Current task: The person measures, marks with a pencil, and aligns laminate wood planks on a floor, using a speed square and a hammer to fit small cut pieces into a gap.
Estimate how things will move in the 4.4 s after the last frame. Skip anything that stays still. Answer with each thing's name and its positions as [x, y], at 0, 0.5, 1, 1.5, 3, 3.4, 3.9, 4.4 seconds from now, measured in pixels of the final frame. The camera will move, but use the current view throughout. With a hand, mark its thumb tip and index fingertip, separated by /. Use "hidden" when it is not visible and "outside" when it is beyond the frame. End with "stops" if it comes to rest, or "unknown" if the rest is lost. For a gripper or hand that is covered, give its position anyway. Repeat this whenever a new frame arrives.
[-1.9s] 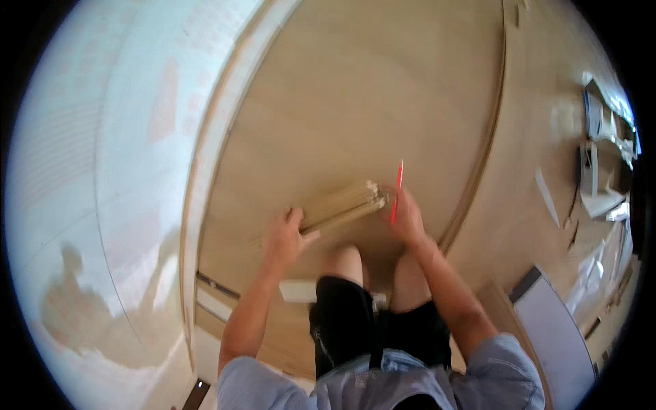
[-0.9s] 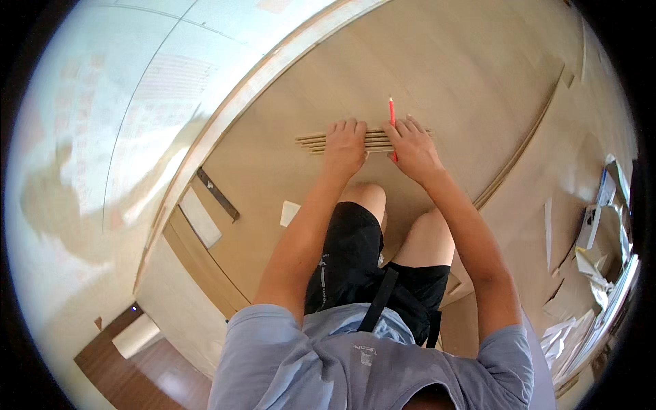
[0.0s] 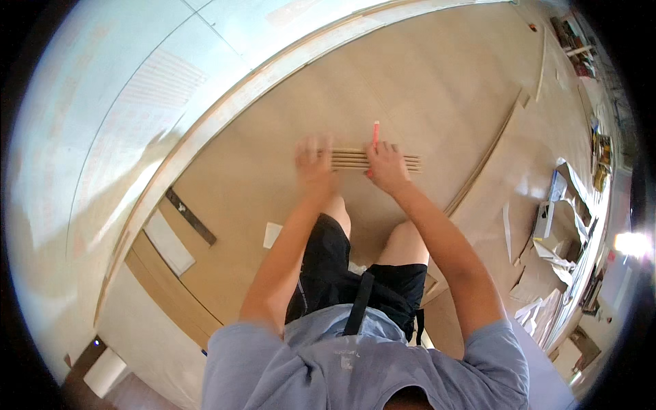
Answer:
red pencil: [373, 147] [388, 146] [431, 174] [436, 191] [428, 197] [429, 197] [420, 171] hidden
stack of short laminate offcuts: [357, 159] [346, 152] [400, 186] [407, 194] [428, 221] [422, 215] [388, 201] [395, 147]
short laminate plank piece: hidden hidden hidden hidden hidden [346, 159] [162, 255] [206, 330]
left hand: [333, 168]/[325, 136] [319, 184]/[300, 164] [366, 187]/[355, 157] [367, 189]/[356, 149] [371, 168]/[374, 162] [306, 153]/[307, 145] [138, 305]/[138, 303] [189, 354]/[189, 354]
right hand: [369, 169]/[367, 150] [367, 171]/[375, 145] [402, 200]/[416, 174] [410, 201]/[433, 175] [425, 185]/[436, 174] [424, 183]/[431, 172] [402, 174]/[422, 155] [427, 134]/[444, 119]

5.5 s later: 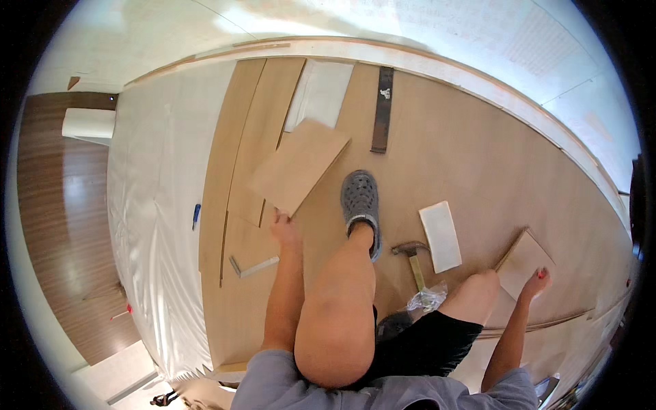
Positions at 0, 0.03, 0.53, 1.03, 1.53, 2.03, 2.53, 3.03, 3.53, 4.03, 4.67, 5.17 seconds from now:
red pencil: [541, 273] [543, 269] [469, 173] [473, 176] [473, 176] [472, 174] [474, 177] [477, 181] [481, 177] [484, 175] [430, 128] [374, 92]
short laminate plank piece: [299, 167] [310, 166] [323, 136] [322, 100] [322, 100] [323, 101] [323, 101] [327, 106] [331, 102] [326, 126] [371, 85] [363, 120]
long laminate plank: [261, 133] [261, 133] [261, 133] [261, 133] [261, 133] [261, 133] [261, 133] [261, 133] [261, 133] [261, 133] [261, 133] [286, 139]
left hand: [286, 211]/[281, 205] [294, 211]/[289, 206] [320, 175]/[327, 184] [320, 135]/[325, 143] [320, 137]/[324, 143] [320, 157]/[324, 160] [292, 178]/[295, 181] [302, 130]/[290, 122] [312, 111]/[296, 112] [296, 125]/[296, 134] [291, 157]/[291, 155] [257, 219]/[257, 225]
right hand: [538, 270]/[544, 270] [539, 263]/[544, 261] [463, 173]/[464, 164] [464, 175]/[466, 169] [464, 176]/[466, 169] [464, 175]/[465, 169] [466, 176]/[466, 170] [471, 179]/[471, 172] [473, 178]/[480, 167] [473, 177]/[479, 164] [357, 62]/[365, 71] [359, 93]/[373, 97]

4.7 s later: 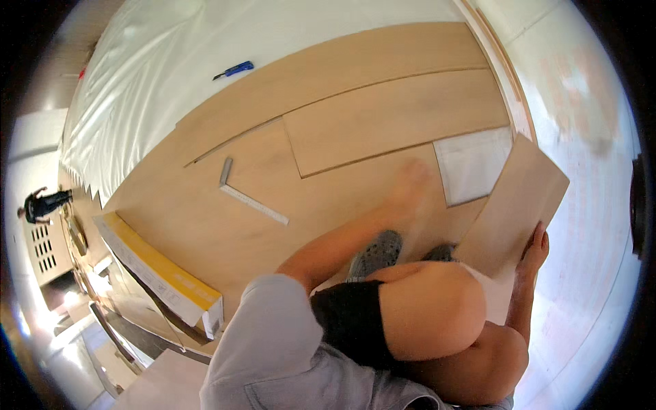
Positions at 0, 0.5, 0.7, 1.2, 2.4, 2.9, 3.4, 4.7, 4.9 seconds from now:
red pencil: [491, 272] [511, 223] hidden hidden [464, 123] [484, 193] [481, 199] [490, 198] [502, 193]
short laminate plank piece: [512, 210] [475, 205] [471, 207] [481, 220] [456, 175] [473, 149] [475, 156] [472, 158] [475, 163]
long laminate plank: [395, 116] [405, 113] [389, 112] [354, 97] [327, 55] stops
left hand: [429, 179]/[426, 171] [298, 141]/[289, 144] [287, 139]/[291, 144] [227, 114]/[230, 113] [431, 142]/[425, 134] [450, 123]/[442, 120] [458, 128]/[449, 123] [464, 129]/[456, 120] [469, 134]/[460, 123]
right hand: [543, 224]/[533, 224] [507, 209]/[505, 220] [499, 206]/[499, 212] [509, 218]/[507, 227] [453, 140]/[458, 133] [473, 193]/[482, 187] [471, 203]/[481, 192] [481, 199]/[488, 194] [491, 191]/[497, 185]

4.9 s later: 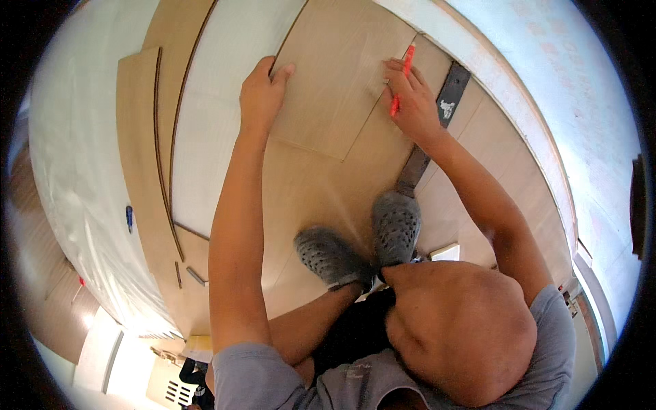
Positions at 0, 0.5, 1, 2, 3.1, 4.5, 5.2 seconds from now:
red pencil: [403, 78] [283, 25] [286, 30] [318, 86] hidden [503, 254] [485, 213]
stack of short laminate offcuts: hidden hidden hidden [513, 291] [481, 287] [551, 211] [516, 228]
short laminate plank piece: [333, 82] [332, 79] [334, 81] [325, 77] [263, 63] [559, 225] hidden
left hand: [289, 68]/[273, 63] [286, 77]/[270, 70] [291, 76]/[276, 71] [277, 79]/[278, 76] [226, 77]/[245, 73] [475, 179]/[477, 145] [436, 168]/[445, 152]
right hand: [385, 90]/[385, 78] [279, 45]/[287, 38] [280, 47]/[289, 41] [323, 109]/[321, 97] [462, 292]/[454, 291] [495, 238]/[503, 226] [465, 221]/[473, 209]

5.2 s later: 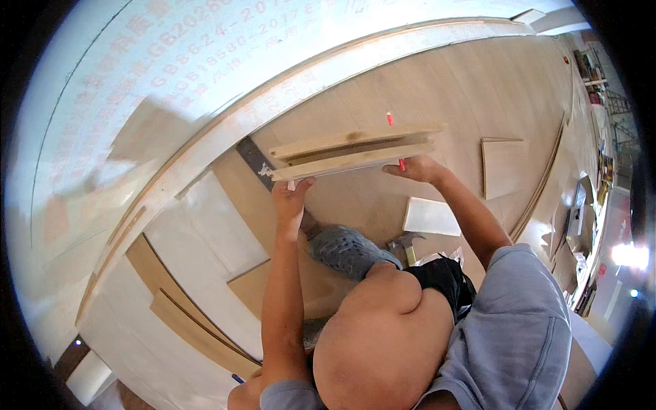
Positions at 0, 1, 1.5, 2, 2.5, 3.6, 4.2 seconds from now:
red pencil: [396, 141] [459, 161] [470, 164] [481, 167] [494, 170] hidden [471, 150]
stack of short laminate offcuts: [354, 152] [356, 198] [356, 190] [364, 165] [347, 124] [363, 148] [364, 156]
left hand: [311, 181]/[303, 166] [306, 181]/[305, 169] [307, 192]/[306, 175] [314, 179]/[306, 161] [315, 149]/[297, 131] [332, 176]/[308, 152] [331, 176]/[310, 151]
right hand: [388, 169]/[386, 153] [447, 165]/[451, 156] [506, 174]/[505, 184] [522, 155]/[520, 155] [482, 163]/[485, 150] [381, 151]/[388, 130] [424, 163]/[439, 135]

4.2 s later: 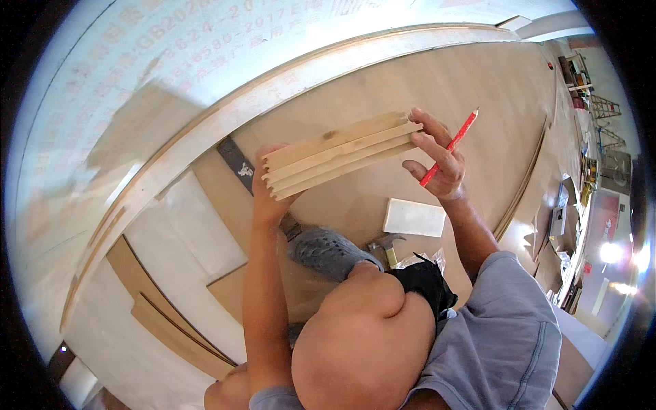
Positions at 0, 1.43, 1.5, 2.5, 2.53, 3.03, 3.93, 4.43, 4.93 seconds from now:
red pencil: [450, 147] [429, 97] hidden hidden hidden [221, 195] [221, 197] [160, 220] [164, 214]
stack of short laminate offcuts: [343, 154] [370, 152] [371, 154] [342, 159] stops
short laminate plank piece: hidden hidden hidden [224, 175] [217, 189] [195, 218] [193, 220] [205, 228] [200, 229]
left hand: [311, 176]/[289, 150] [345, 150]/[333, 143] [344, 147]/[333, 142] [197, 208]/[201, 210] [191, 222]/[196, 225] [174, 239]/[182, 243] [173, 239]/[178, 244] [176, 234]/[179, 241] [179, 230]/[172, 236]
right hand: [403, 160]/[418, 132] [429, 105]/[428, 106] [441, 103]/[440, 103] [267, 89]/[266, 85] [245, 114]/[248, 111] [222, 212]/[210, 205] [217, 212]/[208, 205] [168, 228]/[160, 227] [173, 226]/[165, 228]

